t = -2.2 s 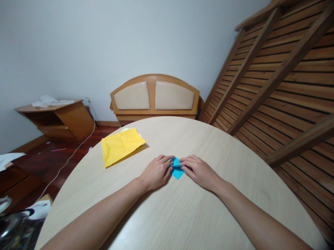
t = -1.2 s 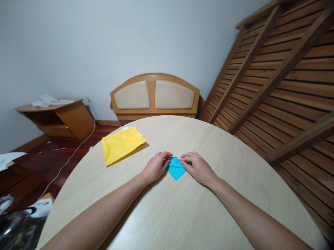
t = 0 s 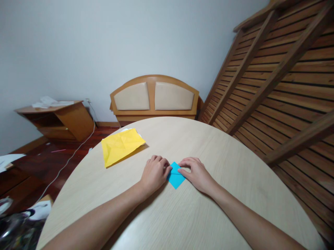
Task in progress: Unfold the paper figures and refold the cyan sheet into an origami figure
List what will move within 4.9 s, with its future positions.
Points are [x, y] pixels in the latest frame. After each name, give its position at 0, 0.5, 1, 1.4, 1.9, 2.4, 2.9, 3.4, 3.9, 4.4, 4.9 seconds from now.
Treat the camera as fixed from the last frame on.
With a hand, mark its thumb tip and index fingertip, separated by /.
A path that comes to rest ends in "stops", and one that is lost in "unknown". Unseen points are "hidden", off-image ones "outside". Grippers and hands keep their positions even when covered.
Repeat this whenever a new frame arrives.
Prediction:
folded cyan origami paper: [176, 175] [177, 176] [177, 169] [178, 170] [178, 167] [179, 167] [179, 161] [181, 166] [180, 170] [180, 175] [179, 174]
left hand: [171, 167]/[169, 167] [172, 167]/[169, 169] [172, 167]/[172, 162] [173, 165]/[176, 160] [173, 163]/[177, 158] [175, 163]/[177, 159] [174, 160]/[174, 160] [175, 160]/[172, 163] [174, 165]/[180, 157] [176, 166]/[179, 166] [176, 161]/[175, 164]
right hand: [179, 169]/[177, 167] [179, 169]/[178, 168] [181, 165]/[180, 165] [180, 165]/[181, 164] [181, 161]/[177, 156] [182, 159]/[178, 157] [186, 155]/[185, 153] [184, 158]/[182, 156] [181, 161]/[179, 159] [179, 164]/[176, 162] [179, 163]/[177, 161]

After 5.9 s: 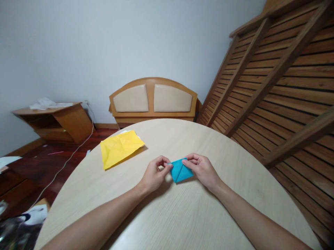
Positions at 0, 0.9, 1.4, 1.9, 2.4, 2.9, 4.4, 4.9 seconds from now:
folded cyan origami paper: [181, 171] [182, 172] [183, 171] [179, 161] [178, 158] [177, 167] [177, 175] [178, 170]
left hand: [173, 164]/[172, 166] [175, 167]/[174, 170] [174, 167]/[174, 170] [171, 161]/[170, 164] [171, 159]/[169, 163] [167, 169]/[172, 168] [174, 183]/[174, 176] [173, 176]/[172, 174]
right hand: [180, 162]/[183, 161] [178, 164]/[181, 164] [179, 168]/[181, 170] [176, 167]/[176, 160] [176, 166]/[176, 165] [185, 169]/[180, 170] [186, 181]/[178, 174] [185, 174]/[187, 178]

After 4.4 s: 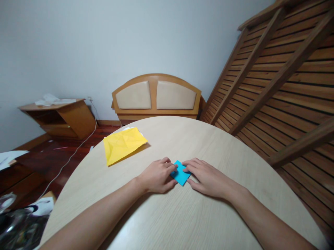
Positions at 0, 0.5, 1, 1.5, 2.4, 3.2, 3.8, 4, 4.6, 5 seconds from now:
folded cyan origami paper: [181, 173] [181, 168] stops
left hand: [177, 181]/[177, 174] [177, 174]/[176, 172] [173, 169]/[176, 162] [174, 170]/[181, 168] [175, 169]/[180, 167] [177, 170]/[179, 170] [178, 171]/[178, 171] [178, 171]/[179, 170] [178, 171]/[180, 170] [178, 177]/[181, 168]
right hand: [190, 180]/[182, 173] [189, 172]/[190, 177] [188, 166]/[190, 172] [186, 165]/[187, 169] [186, 164]/[188, 168] [181, 169]/[177, 166] [192, 173]/[180, 172] [192, 174]/[179, 171] [194, 176]/[181, 171] [185, 181]/[179, 168]

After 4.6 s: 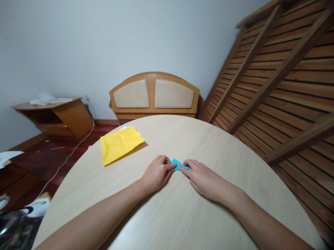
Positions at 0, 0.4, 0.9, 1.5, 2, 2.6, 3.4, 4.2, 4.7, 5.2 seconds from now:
left hand: [175, 170]/[178, 169] [176, 176]/[179, 167] [173, 171]/[177, 167] [173, 167]/[179, 168] [173, 173]/[177, 172] [172, 176]/[178, 171] [174, 174]/[177, 172] [175, 177]/[174, 173] [168, 174]/[170, 174] [171, 170]/[172, 167]
right hand: [191, 174]/[178, 170] [182, 180]/[177, 167] [181, 171]/[177, 165] [178, 164]/[175, 163] [181, 168]/[177, 166] [179, 182]/[178, 166] [186, 170]/[189, 160] [181, 175]/[176, 162] [182, 176]/[176, 163] [180, 166]/[177, 165]

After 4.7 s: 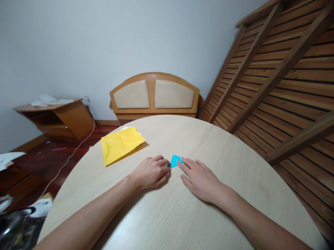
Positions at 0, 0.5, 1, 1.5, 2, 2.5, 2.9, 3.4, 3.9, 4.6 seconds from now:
left hand: [169, 174]/[170, 174] [172, 170]/[172, 166] [174, 162]/[173, 154] [176, 162]/[174, 150] [177, 166]/[178, 157] [176, 165]/[178, 156] [174, 165]/[176, 155] [169, 163]/[177, 158] [174, 165]/[175, 151] [178, 164]/[177, 162]
right hand: [182, 175]/[177, 163] [181, 166]/[177, 164] [177, 165]/[172, 162] [175, 167]/[173, 157] [175, 167]/[175, 158] [178, 166]/[175, 155] [180, 162]/[174, 155] [179, 161]/[174, 157] [176, 164]/[182, 156] [176, 164]/[176, 157]

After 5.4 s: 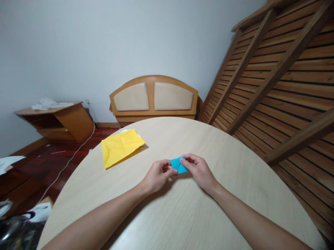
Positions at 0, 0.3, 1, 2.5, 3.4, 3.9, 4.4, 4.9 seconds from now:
folded cyan origami paper: [179, 165] [179, 165] [181, 170] [177, 165] [179, 174] [177, 164] [178, 164] [179, 168]
left hand: [181, 171]/[176, 172] [181, 169]/[176, 173] [180, 173]/[176, 176] [179, 169]/[174, 173] [178, 170]/[179, 173] [176, 164]/[177, 166] stops
right hand: [179, 159]/[178, 161] [180, 159]/[178, 160] [178, 165]/[175, 168] [179, 162]/[180, 167] [177, 167]/[175, 168] [178, 167]/[178, 169] [180, 159]/[178, 163] [179, 163]/[177, 165]

